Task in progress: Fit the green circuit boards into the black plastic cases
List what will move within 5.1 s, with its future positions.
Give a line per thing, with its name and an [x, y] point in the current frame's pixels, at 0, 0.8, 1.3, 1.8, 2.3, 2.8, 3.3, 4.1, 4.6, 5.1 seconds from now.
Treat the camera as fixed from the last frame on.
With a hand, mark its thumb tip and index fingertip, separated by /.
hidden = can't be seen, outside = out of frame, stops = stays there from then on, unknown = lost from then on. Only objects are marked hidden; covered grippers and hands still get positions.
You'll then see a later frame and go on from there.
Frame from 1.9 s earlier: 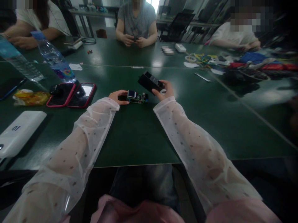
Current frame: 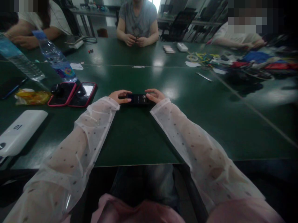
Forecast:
black plastic case: [137, 99] [137, 99] [137, 99] [137, 99] [137, 98] [139, 97] [140, 95] [155, 85] [153, 89] [153, 89]
left hand: [131, 101]/[131, 93] [131, 101]/[132, 94] [131, 102]/[131, 94] [131, 101]/[131, 95] [131, 98]/[132, 93] [129, 96]/[131, 92] [130, 95]/[130, 91] [129, 104]/[131, 92] stops
right hand: [146, 94]/[145, 92] [147, 93]/[145, 93] [147, 93]/[145, 93] [147, 93]/[146, 94] [147, 91]/[145, 94] [141, 105]/[143, 92] [142, 103]/[144, 90] [154, 89]/[162, 84] [152, 97]/[159, 87] [152, 98]/[159, 86]

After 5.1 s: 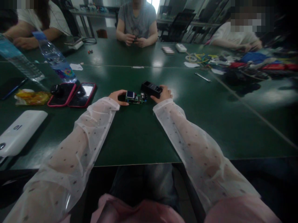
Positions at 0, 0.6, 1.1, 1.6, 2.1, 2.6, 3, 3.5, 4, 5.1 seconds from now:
black plastic case: [152, 90] [146, 86] [138, 96] [138, 98] stops
left hand: [127, 105]/[130, 94] [127, 105]/[129, 94] [129, 102]/[129, 92] [130, 95]/[131, 94] [131, 98]/[132, 93] [131, 97]/[132, 93] [130, 94]/[132, 94] [130, 94]/[132, 93] [130, 94]/[132, 94] [127, 89]/[129, 92]
right hand: [151, 98]/[158, 86] [148, 92]/[153, 84] [140, 104]/[143, 93] [140, 102]/[142, 94] [145, 94]/[143, 93] stops

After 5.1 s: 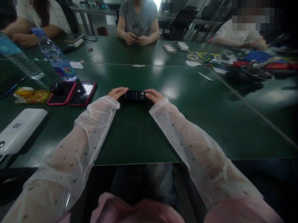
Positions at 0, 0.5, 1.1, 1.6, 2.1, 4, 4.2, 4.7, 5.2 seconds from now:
black plastic case: [136, 97] [137, 97] [137, 96] [148, 84] [151, 89] [138, 91] [136, 94] [136, 97] [135, 98]
left hand: [128, 88]/[130, 91] [128, 88]/[129, 94] [124, 91]/[128, 91] [123, 94]/[128, 92] [123, 94]/[129, 91] unknown
right hand: [144, 93]/[143, 93] [145, 92]/[143, 93] [140, 104]/[142, 92] [149, 91]/[154, 84] [150, 95]/[157, 87] [142, 99]/[144, 86] [140, 103]/[141, 90] [140, 106]/[141, 93] unknown

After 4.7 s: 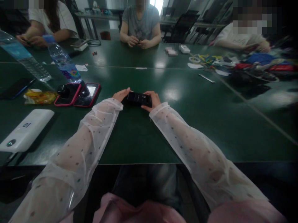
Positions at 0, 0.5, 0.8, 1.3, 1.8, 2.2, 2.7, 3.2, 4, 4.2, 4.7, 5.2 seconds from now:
black plastic case: [139, 99] [138, 100] [138, 100] [139, 100] [139, 101] [139, 101] [139, 100] [139, 100] [139, 99] [139, 99] [141, 97] [143, 94]
left hand: [130, 87]/[133, 93] [133, 93]/[134, 94] [134, 94]/[135, 94] [135, 95]/[135, 94] [134, 95]/[135, 95] [134, 96]/[135, 95] [134, 94]/[135, 94] [133, 92]/[135, 94] [133, 93]/[134, 95] [133, 92]/[133, 95] [132, 91]/[132, 96] [130, 87]/[132, 93]

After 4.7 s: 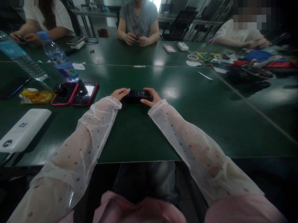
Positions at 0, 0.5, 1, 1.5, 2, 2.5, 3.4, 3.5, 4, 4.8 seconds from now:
black plastic case: [139, 95] [141, 92] [157, 88] [156, 88] [155, 88] [155, 88] [138, 96] [138, 96] [138, 98] [137, 100]
left hand: [130, 89]/[131, 94] [128, 85]/[130, 92] [129, 88]/[130, 95] [132, 100]/[131, 93] [131, 99]/[131, 93] [131, 100]/[131, 93] [126, 84]/[131, 91] [127, 86]/[131, 91] [131, 90]/[133, 93] [132, 95]/[133, 93]
right hand: [140, 101]/[143, 90] [142, 98]/[146, 88] [156, 93]/[163, 86] [155, 94]/[161, 86] [155, 95]/[161, 86] [155, 95]/[162, 86] [142, 104]/[142, 92] [141, 104]/[141, 93] [141, 106]/[140, 94] [146, 95]/[143, 93]

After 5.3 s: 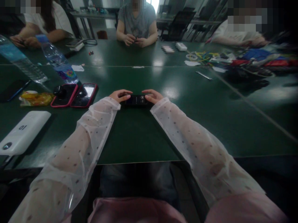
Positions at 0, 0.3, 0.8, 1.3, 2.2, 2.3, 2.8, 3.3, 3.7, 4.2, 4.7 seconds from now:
black plastic case: [137, 100] [137, 99] [137, 101] [137, 99] [136, 95] [137, 96] [138, 96] [137, 97] [138, 97] [141, 91] [152, 85]
green circuit board with small screen: hidden hidden hidden hidden hidden hidden hidden hidden hidden [135, 99] [141, 97]
left hand: [131, 96]/[132, 93] [132, 94]/[133, 94] [131, 96]/[132, 93] [130, 92]/[131, 93] [125, 89]/[128, 84] [125, 86]/[126, 78] [164, 123]/[163, 125] [171, 129]/[167, 131] [171, 129]/[167, 131] [169, 124]/[166, 127] [136, 93]/[138, 100]
right hand: [145, 96]/[142, 93] [145, 95]/[142, 93] [146, 94]/[143, 93] [145, 92]/[144, 94] [143, 95]/[142, 91] [142, 96]/[142, 91] [157, 82]/[151, 88] [138, 104]/[140, 94] [138, 103]/[140, 93] [143, 95]/[146, 88] [152, 87]/[156, 84]

